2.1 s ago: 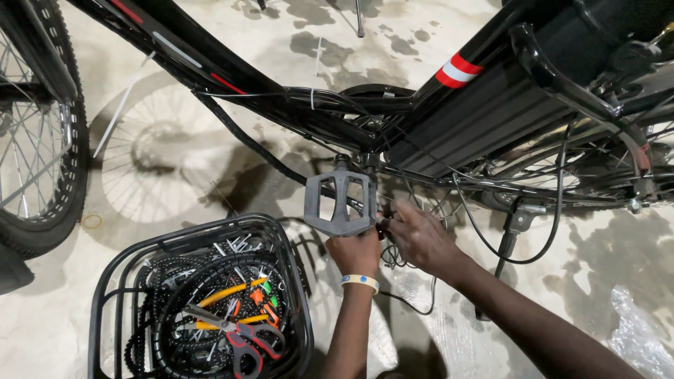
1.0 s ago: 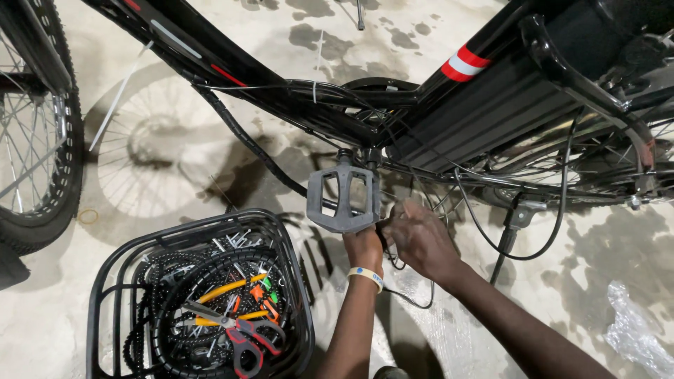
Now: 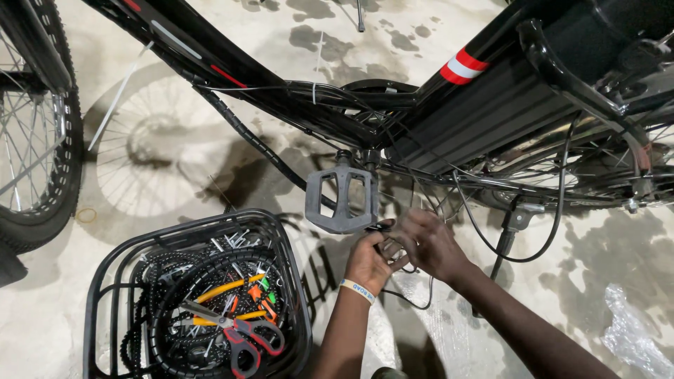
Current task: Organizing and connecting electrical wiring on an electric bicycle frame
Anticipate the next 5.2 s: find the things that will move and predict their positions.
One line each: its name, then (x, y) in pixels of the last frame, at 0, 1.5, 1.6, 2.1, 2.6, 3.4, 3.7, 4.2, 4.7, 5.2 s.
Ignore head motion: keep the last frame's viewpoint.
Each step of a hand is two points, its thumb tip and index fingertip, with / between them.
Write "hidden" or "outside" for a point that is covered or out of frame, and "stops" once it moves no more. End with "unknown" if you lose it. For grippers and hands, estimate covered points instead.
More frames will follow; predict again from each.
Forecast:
left hand: (389, 235)/(386, 233) (386, 231)/(388, 232) (385, 231)/(385, 233) (393, 228)/(388, 225) (392, 224)/(393, 222) (397, 229)/(403, 230) (395, 225)/(394, 223) (387, 227)/(389, 232) (396, 234)/(403, 234) (388, 219)/(395, 229)
right hand: (392, 234)/(404, 244) (405, 228)/(407, 231) (402, 235)/(405, 230) (407, 237)/(411, 234) (408, 223)/(404, 218) (409, 226)/(413, 228) (417, 231)/(409, 234) (415, 235)/(413, 236) (412, 229)/(413, 234) (406, 240)/(414, 218)

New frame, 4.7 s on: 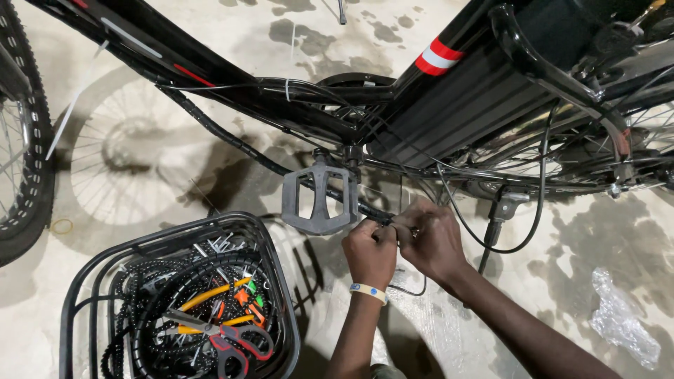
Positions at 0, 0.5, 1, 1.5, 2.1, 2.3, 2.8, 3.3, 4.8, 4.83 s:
black spiral-wrapped cable bundle: (274, 167) (272, 178) (272, 184) (269, 188) (270, 192) (269, 191) (270, 187) (270, 186) (274, 175) (275, 175)
left hand: (381, 232)/(388, 231) (372, 217)/(379, 226) (367, 210)/(379, 225) (386, 207)/(368, 199) (371, 213)/(369, 211) (366, 218)/(362, 206) (360, 214)/(362, 210) (363, 218)/(364, 210) (351, 215)/(354, 214) (350, 215)/(353, 214)
right hand: (397, 226)/(397, 231) (391, 237)/(398, 215) (390, 225)/(395, 222) (385, 211)/(387, 211) (386, 219)/(394, 221) (383, 219)/(392, 220) (374, 226)/(379, 216) (378, 218)/(379, 219) (381, 221)/(364, 192) (381, 225)/(362, 192)

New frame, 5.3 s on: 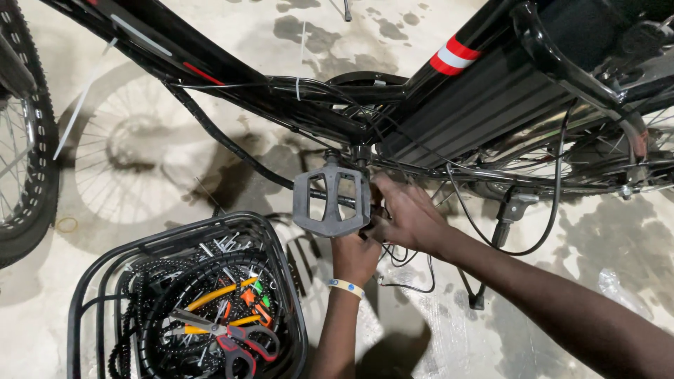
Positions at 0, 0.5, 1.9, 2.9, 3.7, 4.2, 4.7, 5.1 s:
black spiral-wrapped cable bundle: (280, 180) (279, 179) (277, 195) (274, 193) (276, 194) (276, 185) (277, 193) (277, 193)
left hand: (359, 225)/(361, 226) (357, 230)/(361, 234) (371, 223)/(374, 233) (374, 226)/(361, 216) (391, 219)/(388, 211) (398, 224)/(401, 224) (385, 213)/(384, 212) (393, 214)/(384, 205)
right hand: (374, 233)/(371, 193) (379, 229)/(380, 210) (386, 207)/(388, 202) (396, 208)/(392, 208) (399, 214)/(396, 219) (403, 218)/(404, 228) (400, 210)/(402, 213) (403, 209)/(394, 213)

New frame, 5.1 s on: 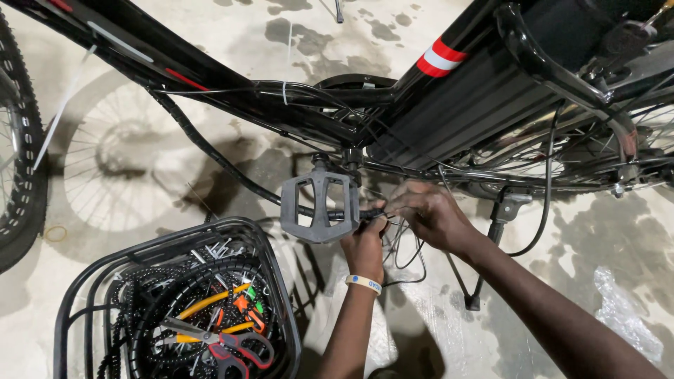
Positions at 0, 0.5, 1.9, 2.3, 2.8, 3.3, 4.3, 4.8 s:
right hand: (395, 210)/(386, 213) (391, 210)/(385, 216) (395, 209)/(404, 220) (396, 214)/(396, 217) (396, 211)/(400, 216) (397, 209)/(395, 211) (398, 206)/(393, 207) (397, 213)/(396, 215)

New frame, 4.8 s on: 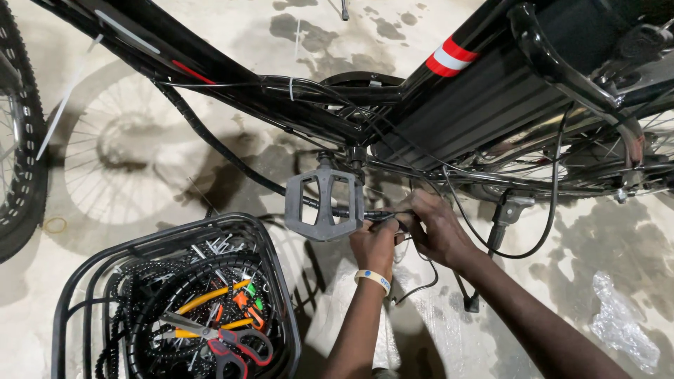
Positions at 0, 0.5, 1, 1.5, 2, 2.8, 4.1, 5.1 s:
left hand: (396, 223)/(390, 212) (393, 220)/(392, 215) (402, 221)/(396, 213) (390, 213)/(386, 206) (395, 213)/(387, 207) (386, 210)/(378, 204) (384, 211)/(371, 206) (386, 215)/(373, 209)
right hand: (400, 214)/(399, 216) (403, 210)/(410, 219) (408, 212)/(404, 213) (409, 212)/(402, 213) (406, 216)/(405, 216) (410, 210)/(397, 209) (398, 211)/(389, 210) (386, 219)/(393, 213)

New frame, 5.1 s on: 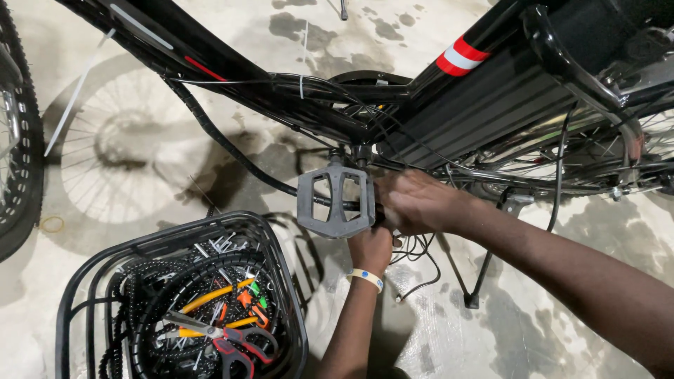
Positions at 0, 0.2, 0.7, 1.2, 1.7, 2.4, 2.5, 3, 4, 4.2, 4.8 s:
left hand: (389, 214)/(375, 207) (391, 214)/(377, 208) (393, 213)/(378, 207) (395, 209)/(379, 203) (381, 205)/(367, 203) (393, 200)/(377, 192) (392, 201)/(378, 193) (396, 205)/(385, 204) (397, 197)/(387, 195) (393, 195)/(384, 193) (399, 203)/(389, 202)
right hand: (391, 218)/(397, 211) (387, 219)/(395, 214) (389, 220)/(397, 211) (389, 218)/(386, 203) (406, 197)/(415, 198) (413, 205)/(411, 199) (410, 203)/(411, 199) (411, 204)/(413, 203) (405, 198)/(408, 199) (409, 204)/(414, 195) (409, 194)/(410, 211)

